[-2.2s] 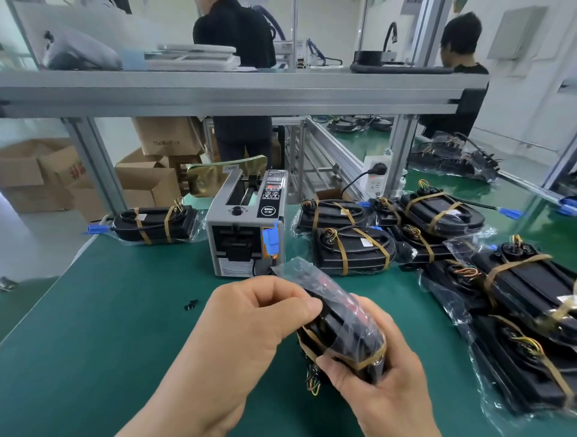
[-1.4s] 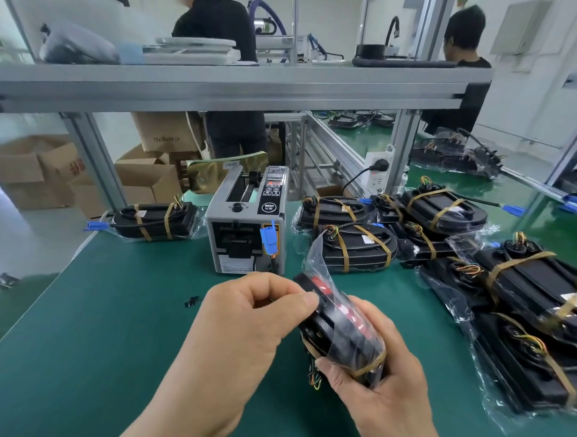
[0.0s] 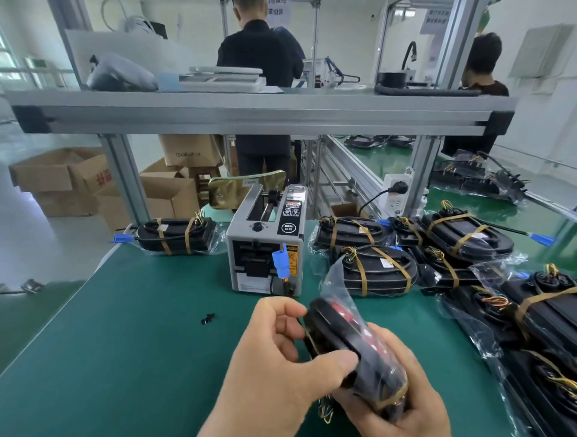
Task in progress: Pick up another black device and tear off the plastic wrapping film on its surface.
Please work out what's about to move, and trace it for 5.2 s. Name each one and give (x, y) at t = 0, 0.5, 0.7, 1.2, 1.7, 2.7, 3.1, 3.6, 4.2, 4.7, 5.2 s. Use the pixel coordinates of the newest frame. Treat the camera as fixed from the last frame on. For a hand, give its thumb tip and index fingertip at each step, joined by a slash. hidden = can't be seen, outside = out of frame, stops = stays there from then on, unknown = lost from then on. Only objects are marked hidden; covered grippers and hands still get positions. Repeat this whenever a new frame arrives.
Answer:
black oval device with film and tan bands: (354, 359) (347, 357) (326, 357) (322, 346) (319, 339) (308, 349) (300, 347) (292, 356) (295, 359) (295, 359) (290, 355)
left hand: (351, 375)/(310, 309) (317, 378)/(307, 291) (306, 378)/(300, 285) (297, 346)/(340, 326) (319, 365)/(337, 366) (255, 255)/(253, 255) (297, 319)/(296, 338) (298, 332)/(304, 341) (303, 337)/(303, 343) (300, 341)/(299, 347) (302, 339)/(277, 329)
right hand: (320, 413)/(354, 327) (353, 401)/(346, 311) (391, 388)/(359, 305) (333, 397)/(331, 341) (351, 396)/(333, 327) (329, 423)/(330, 349) (314, 409)/(311, 347) (301, 419)/(305, 347) (300, 421)/(306, 347) (299, 421)/(305, 350) (295, 426)/(307, 350)

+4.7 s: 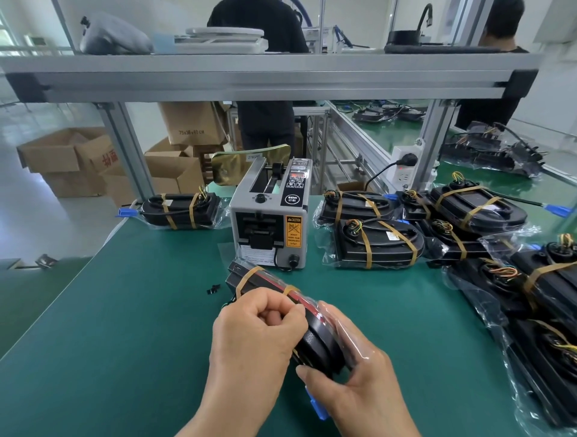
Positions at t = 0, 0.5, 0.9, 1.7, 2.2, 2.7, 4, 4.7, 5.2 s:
black oval device with film and tan bands: (298, 324) (293, 321) (302, 326) (314, 303) (314, 308) (314, 313) (312, 313) (304, 314) (309, 299)
left hand: (303, 307)/(301, 312) (304, 305)/(280, 295) (307, 296)/(292, 291) (251, 229)/(254, 235) (260, 228)/(258, 231) (271, 248)/(254, 270) (281, 261)/(273, 269) (277, 258)/(279, 259) (247, 234)/(253, 239)
right hand: (302, 382)/(308, 316) (298, 387)/(309, 316) (310, 392)/(309, 323) (314, 323)/(322, 268) unknown

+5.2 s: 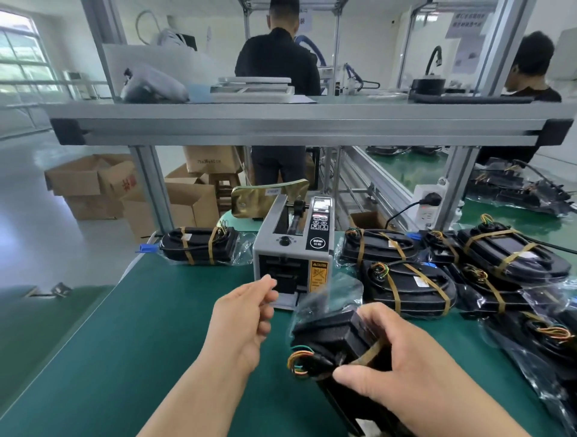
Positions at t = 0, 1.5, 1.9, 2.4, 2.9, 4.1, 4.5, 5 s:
black oval device with film and tan bands: (347, 369) (368, 393) (361, 407) (362, 404) (358, 406) (365, 384) (331, 373) (333, 383)
left hand: (271, 279)/(277, 286) (359, 350)/(334, 354) (340, 340)/(336, 350) (338, 341)/(330, 353) (334, 347)/(326, 353) (351, 385)/(346, 337) (342, 394)/(340, 331) (344, 406)/(345, 345)
right hand: (331, 370)/(342, 328) outside/(375, 353) outside/(363, 355) outside/(364, 357) outside/(361, 363) (410, 420)/(404, 326) (389, 342)/(383, 300) (403, 330)/(392, 343)

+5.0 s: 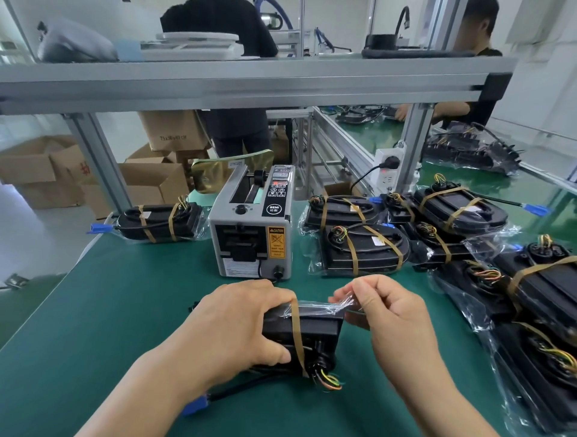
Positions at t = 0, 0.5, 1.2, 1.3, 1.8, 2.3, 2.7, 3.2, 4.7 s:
black oval device with film and tan bands: (284, 335) (285, 336) (278, 333) (280, 331) (281, 332) (301, 343) (281, 336) (281, 338) (289, 337)
left hand: (295, 354)/(297, 301) (293, 359)/(299, 306) (234, 245)/(238, 250) (237, 242)/(241, 248) (239, 242)/(235, 241) (315, 316)/(314, 334) (328, 331)/(331, 339) (326, 333)/(330, 336) (309, 310)/(302, 312)
right hand: (350, 282)/(338, 293) (327, 300)/(333, 310) (331, 305)/(333, 307) (330, 304)/(333, 306) (331, 305)/(334, 311) (328, 305)/(335, 319) (329, 304)/(336, 320) (330, 304)/(334, 319) (305, 334)/(303, 313)

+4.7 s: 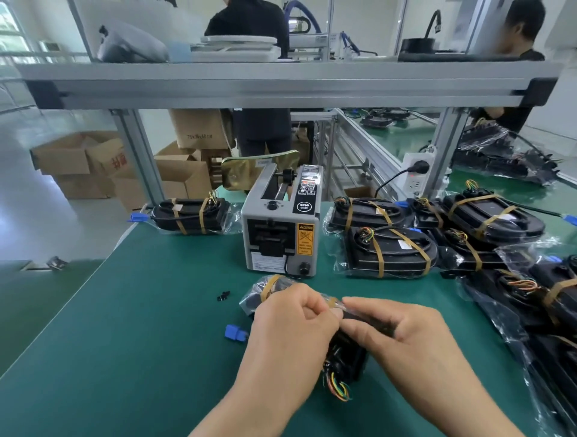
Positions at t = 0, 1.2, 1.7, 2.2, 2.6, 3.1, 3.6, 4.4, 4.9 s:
black oval device with film and tan bands: (320, 329) (336, 335) (330, 336) (332, 342) (332, 350) (324, 355) (323, 356) (325, 355) (366, 353)
left hand: (340, 304)/(334, 305) (274, 237)/(273, 241) (276, 246)/(273, 256) (276, 269)/(272, 277) (289, 290)/(284, 302) (286, 293)/(283, 305) (291, 291)/(287, 303) (293, 289)/(277, 292) (258, 279)/(271, 270)
right hand: (335, 326)/(333, 307) (354, 320)/(342, 296) (349, 317)/(330, 288) (287, 275)/(294, 277) (292, 280)/(304, 287) (290, 280)/(302, 290) (286, 280)/(301, 292) (291, 280)/(303, 291) (336, 333)/(319, 304)

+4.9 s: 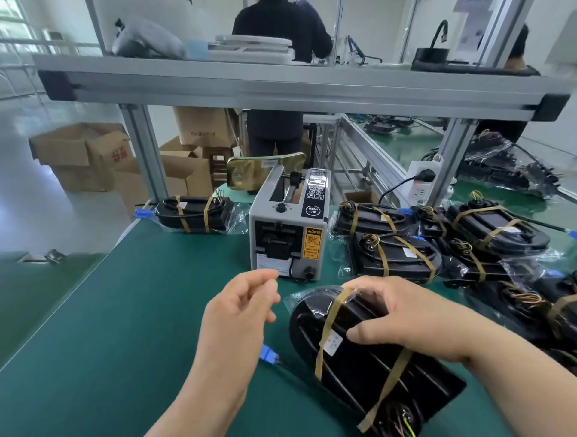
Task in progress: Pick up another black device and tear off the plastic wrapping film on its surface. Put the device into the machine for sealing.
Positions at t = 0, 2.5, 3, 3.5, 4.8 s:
black oval device with film and tan bands: (370, 360) (182, 245) stops
black oval device with film and tan bands: (395, 257) (395, 257) (392, 260) (404, 263) (370, 376)
left hand: (270, 283)/(284, 274) (335, 239)/(334, 228) (373, 224)/(344, 231) (383, 242)/(382, 251) (392, 303)/(372, 298)
right hand: (347, 340)/(330, 311) (418, 289)/(426, 281) (433, 251)/(436, 265) (428, 254)/(433, 254) (357, 408)/(333, 313)

